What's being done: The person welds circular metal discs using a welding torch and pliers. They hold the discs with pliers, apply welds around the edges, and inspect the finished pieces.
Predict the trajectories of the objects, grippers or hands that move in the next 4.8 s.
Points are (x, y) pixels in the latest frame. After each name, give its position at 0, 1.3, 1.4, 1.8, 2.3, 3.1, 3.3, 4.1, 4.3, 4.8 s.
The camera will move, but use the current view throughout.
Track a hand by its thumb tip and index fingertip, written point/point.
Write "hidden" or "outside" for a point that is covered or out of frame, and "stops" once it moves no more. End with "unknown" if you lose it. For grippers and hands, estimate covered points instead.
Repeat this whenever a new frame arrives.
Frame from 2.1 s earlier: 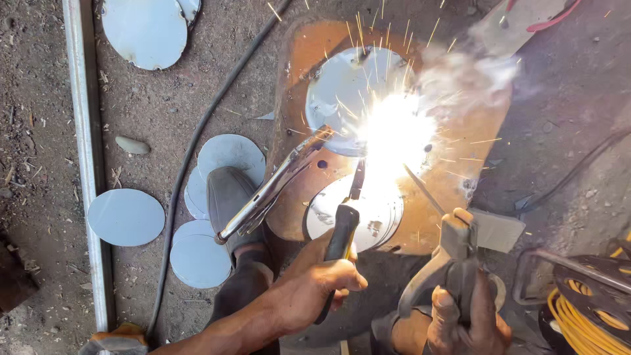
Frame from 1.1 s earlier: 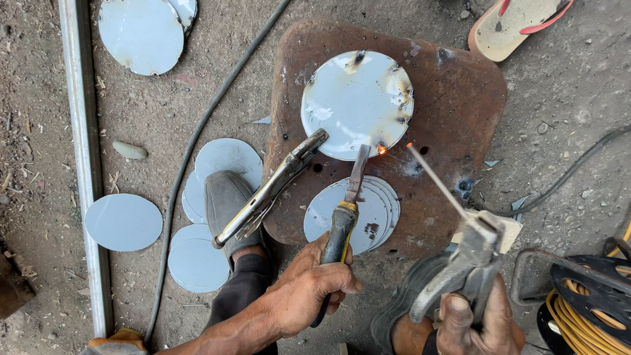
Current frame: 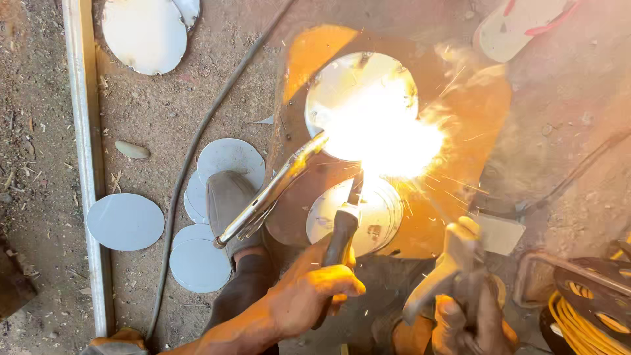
welding electrode holder: (461, 268) (487, 259) (481, 263) (488, 266) (470, 277) (473, 275) (468, 272) (474, 275) (473, 275) (466, 274)
yellow-handled pliers: (347, 217) (357, 215) (363, 217) (370, 223) (373, 227) (368, 237) (374, 228) (372, 226) (372, 226) (371, 236)
silver locking pliers: (274, 187) (279, 188) (282, 189) (287, 184) (292, 184) stops
metal disc with welded edge: (361, 105) (368, 108) (373, 109) (393, 119) (398, 119) stops
left hand: (353, 279)/(350, 270) (366, 280)/(352, 277) (371, 280)/(357, 276) (372, 278)/(342, 265) (378, 282)/(347, 268) (381, 284)/(367, 271) (373, 277)/(348, 268) (379, 282)/(346, 273) (376, 284)/(346, 271) (373, 292)/(367, 291)
right hand: (453, 298)/(486, 267) (471, 288)/(497, 254) (469, 294)/(499, 259) (486, 294)/(506, 262) (473, 303)/(503, 283) (470, 298)/(498, 279) (471, 301)/(498, 283) (477, 299)/(510, 283) (476, 299)/(508, 283) (469, 299)/(499, 281)

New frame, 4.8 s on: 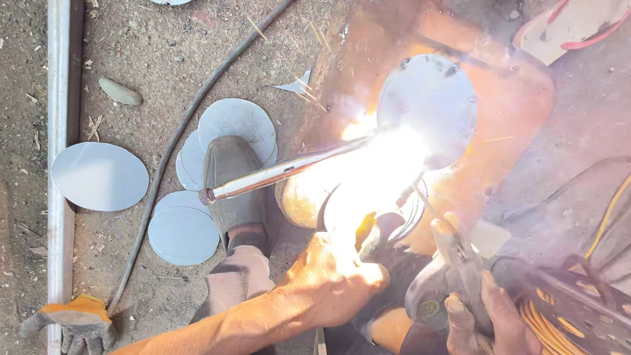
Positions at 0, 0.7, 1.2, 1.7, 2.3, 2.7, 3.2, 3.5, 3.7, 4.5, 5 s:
welding electrode holder: (458, 273) (483, 267) (485, 252) (461, 261) (447, 258) (449, 256) (457, 260) (451, 257) (450, 255) (492, 266) (457, 255)
yellow-handled pliers: (375, 227) (373, 217) (345, 213) (341, 214) (341, 213) (343, 213) (341, 215) (342, 213) (344, 211) (328, 214) (325, 215)
silver locking pliers: (298, 165) (301, 166) (287, 162) (287, 169) (287, 169) (288, 169) (288, 170) (287, 169) (287, 171) (280, 178) (279, 179)
metal disc with welded edge: (427, 111) (424, 121) (414, 136) (422, 141) (424, 142) (431, 138) (427, 141) (428, 141) (431, 140) (422, 149) (420, 150)
left hand: (373, 283)/(362, 281) (364, 271)/(332, 248) (328, 267)/(300, 229) (319, 256)/(299, 225) (318, 257)/(299, 226) (322, 256)/(304, 222) (320, 255)/(301, 225) (321, 256)/(300, 225) (322, 254)/(304, 222) (306, 244)/(291, 192) (305, 243)/(291, 197)
right hand: (458, 297)/(490, 284) (490, 276)/(479, 272) (477, 280)/(486, 263) (488, 283)/(473, 269) (455, 291)/(474, 265) (459, 283)/(483, 262) (465, 291)/(483, 270) (461, 287)/(479, 266) (469, 289)/(482, 261) (494, 299)/(501, 276) (463, 292)/(480, 271)

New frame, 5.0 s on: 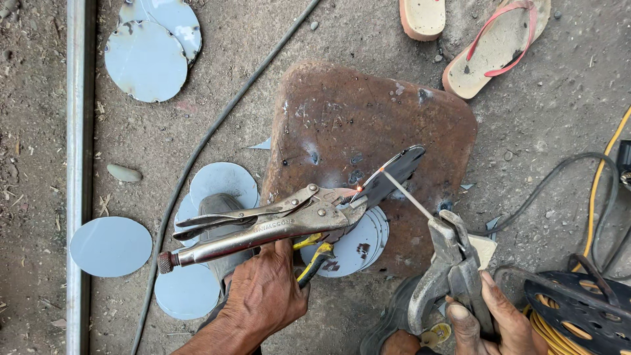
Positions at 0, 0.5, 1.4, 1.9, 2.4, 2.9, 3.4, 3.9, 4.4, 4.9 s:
welding electrode holder: (456, 271) (453, 266) (481, 272) (462, 267) (460, 266) (496, 271) (488, 272) (461, 145) (443, 129) (451, 135)
yellow-handled pliers: (315, 251) (315, 250) (316, 251) (317, 250) (315, 252) (314, 255) (314, 259) (305, 247) stops
silver locking pliers: (268, 225) (268, 223) (267, 225) (268, 226) (268, 227) (266, 230) (264, 233) (245, 203) stops
metal disc with welded edge: (390, 177) (390, 177) (390, 179) (393, 178) (395, 177) (391, 180) (388, 185) (350, 168) stops
left hand: (300, 282)/(282, 239) (301, 281)/(282, 242) (302, 279)/(282, 238) (300, 283)/(284, 241) (301, 284)/(284, 238) (298, 280)/(289, 239) (296, 282)/(288, 241) (292, 289)/(270, 264) (292, 291)/(269, 275) (299, 275)/(272, 276)
right hand: (468, 310)/(481, 285) (465, 303)/(477, 277) (475, 301)/(481, 282) (470, 305)/(482, 276) (475, 301)/(479, 276) (483, 301)/(492, 282) (499, 294)/(492, 272) (451, 186)/(479, 166) (439, 181)/(463, 158) (324, 275)/(327, 258)

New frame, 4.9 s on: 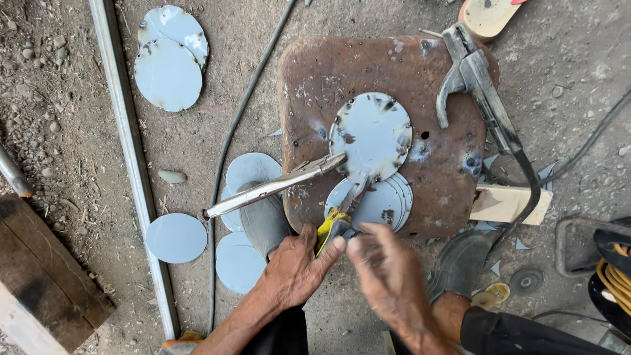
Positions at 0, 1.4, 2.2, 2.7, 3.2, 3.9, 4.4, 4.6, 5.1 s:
yellow-handled pliers: (337, 221) (454, 200) (457, 239) stops
silver locking pliers: (278, 184) (330, 189) (368, 182) (410, 216) (436, 235) (302, 157) (226, 99) (242, 61) outside
metal disc with welded edge: (371, 137) (373, 115) (377, 109) (420, 130) (430, 135) (249, 64) (167, 55) (144, 52) (144, 52)
left hand: (336, 246)/(313, 250) (327, 231)/(305, 235) (361, 199)/(343, 209) (403, 215)/(395, 229) (415, 226)/(417, 250) (347, 157)/(357, 174) (284, 104)/(284, 129) (290, 93)/(289, 120) outside
right hand: (359, 244)/(363, 229) (451, 245)/(461, 243) (385, 216)/(354, 204) (412, 215)/(395, 224) (433, 239)/(418, 241) (322, 160)/(342, 173) (260, 102)/(291, 106) (292, 77)/(320, 74) outside

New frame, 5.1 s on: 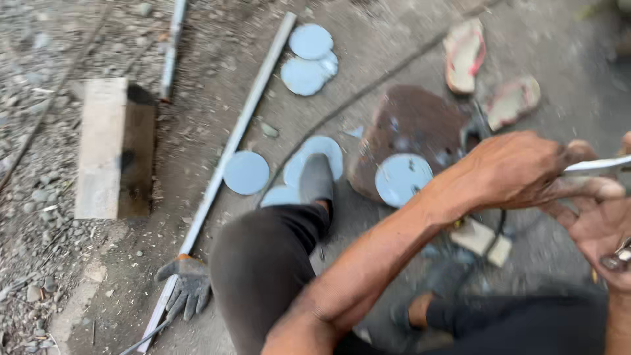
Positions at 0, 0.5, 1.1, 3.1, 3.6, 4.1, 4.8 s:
silver locking pliers: (596, 173) (597, 271) (568, 251) (451, 182) stops
metal disc with brown marks: (401, 180) (401, 180) (401, 180) hidden (582, 287) (539, 276) (546, 265)
plain metal disc: (279, 200) (279, 200) (279, 200) (279, 200) (279, 200) (286, 210) (275, 213)
left hand: (575, 193)/(569, 164) outside (374, 179)/(347, 164) (277, 225)/(256, 226) (272, 219)/(225, 201) (261, 220)/(230, 193) (219, 198)/(216, 191)
right hand: (616, 180)/(581, 151) (592, 291)/(582, 252) (534, 273)/(538, 240) unknown

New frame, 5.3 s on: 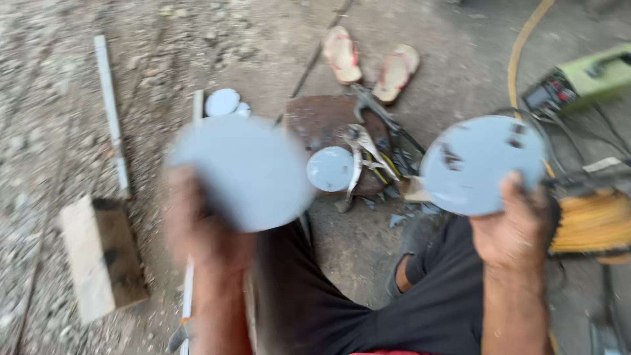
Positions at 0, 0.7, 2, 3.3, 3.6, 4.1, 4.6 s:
metal disc with brown marks: (483, 165) (482, 193) (396, 219) (399, 257) (398, 250) (385, 239) (391, 246)
plain metal disc: (242, 175) (372, 184) (348, 229) hidden hidden hidden hidden
left hand: (182, 180)/(198, 163) (338, 163)/(357, 160) (344, 191)/(395, 195) (354, 232)/(407, 234) (339, 223)/(388, 231) (372, 241)/(376, 223) (381, 246)/(384, 228)
right hand: (509, 183)/(506, 150) (511, 189)/(504, 172) (406, 200)/(422, 184) (382, 308)/(425, 222) (376, 300)/(420, 217) (474, 243)/(465, 219) (431, 255)/(436, 255)

